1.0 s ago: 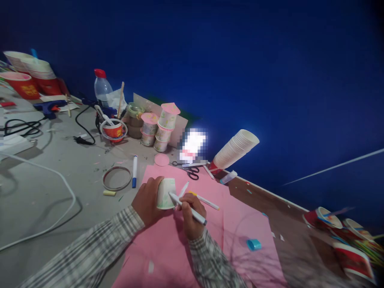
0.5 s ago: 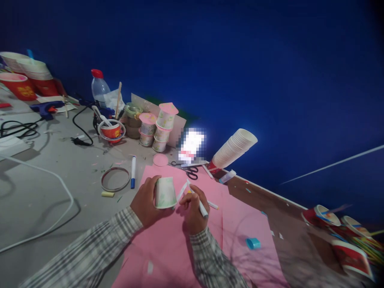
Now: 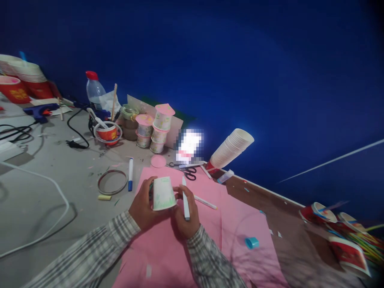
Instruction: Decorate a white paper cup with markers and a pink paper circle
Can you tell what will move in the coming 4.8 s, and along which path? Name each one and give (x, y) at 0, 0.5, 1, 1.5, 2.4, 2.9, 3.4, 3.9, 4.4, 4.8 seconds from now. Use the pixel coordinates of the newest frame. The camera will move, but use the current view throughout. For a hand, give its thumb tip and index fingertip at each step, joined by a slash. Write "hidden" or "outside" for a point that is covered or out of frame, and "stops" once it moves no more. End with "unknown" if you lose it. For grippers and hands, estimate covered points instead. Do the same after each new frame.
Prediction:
white paper cup with green drawings: (163, 194) (171, 200) (169, 199) (167, 196) stops
white marker with dark blue end: (185, 200) (185, 203) (184, 203) (200, 201) (196, 200) stops
left hand: (173, 210)/(159, 178) (178, 216)/(166, 181) (174, 213)/(166, 183) (175, 210)/(164, 180) stops
right hand: (176, 205)/(181, 186) (179, 205)/(181, 188) (179, 207)/(180, 189) (200, 197)/(191, 191) (195, 194)/(188, 194) (197, 194)/(189, 194) (194, 193)/(187, 193) (194, 194)/(187, 195) (197, 192)/(190, 193) (196, 191)/(188, 193)

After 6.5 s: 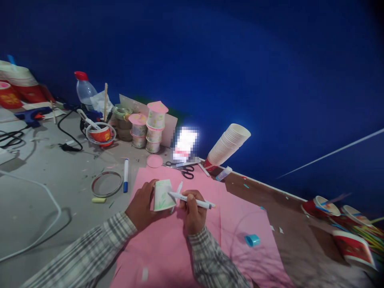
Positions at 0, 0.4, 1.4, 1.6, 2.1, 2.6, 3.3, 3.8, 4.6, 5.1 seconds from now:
white marker with dark blue end: (191, 200) (189, 201) (193, 202) (193, 200) (192, 202) (191, 196) (178, 207) (175, 209) (190, 199) (197, 195)
right hand: (189, 194)/(184, 196) (187, 195)/(181, 197) (192, 195)/(184, 199) (192, 193)/(185, 197) (193, 194)/(185, 198) (184, 194)/(184, 185) (175, 203)/(169, 193) (171, 205)/(166, 198) (183, 197)/(182, 188) (188, 193)/(195, 180)

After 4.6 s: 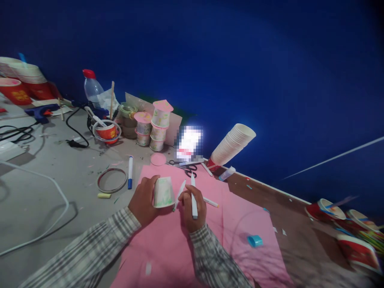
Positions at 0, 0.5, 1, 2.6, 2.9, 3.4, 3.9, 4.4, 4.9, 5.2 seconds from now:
white marker with dark blue end: (194, 198) (200, 194) (196, 191) (195, 200) (190, 194) (188, 200) (196, 197) (195, 206) stops
white marker with green end: (180, 194) (180, 194) (180, 194) (189, 209) (183, 202) (177, 200) (187, 207) (191, 209) stops
right hand: (186, 195)/(186, 186) (191, 191)/(199, 178) (189, 191)/(193, 179) (182, 199)/(181, 195) (173, 203)/(178, 190) (173, 204)/(176, 190) (179, 203)/(183, 194) (188, 206)/(184, 197) (185, 204)/(182, 199) (183, 205)/(180, 200)

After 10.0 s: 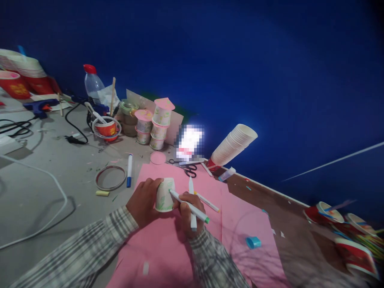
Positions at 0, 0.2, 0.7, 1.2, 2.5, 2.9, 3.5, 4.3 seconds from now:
white marker with dark blue end: (193, 203) (193, 204) (193, 204) (195, 203) (194, 203) (199, 202) (192, 194) (193, 207)
white marker with green end: (190, 206) (191, 206) (190, 206) (192, 205) (192, 205) (199, 203) (187, 202) (191, 211)
right hand: (184, 203)/(179, 199) (185, 202)/(181, 198) (184, 202)/(180, 198) (185, 203)/(182, 198) (185, 202)/(182, 197) (192, 199)/(187, 194) (180, 198)/(177, 194) (187, 212)/(181, 200)

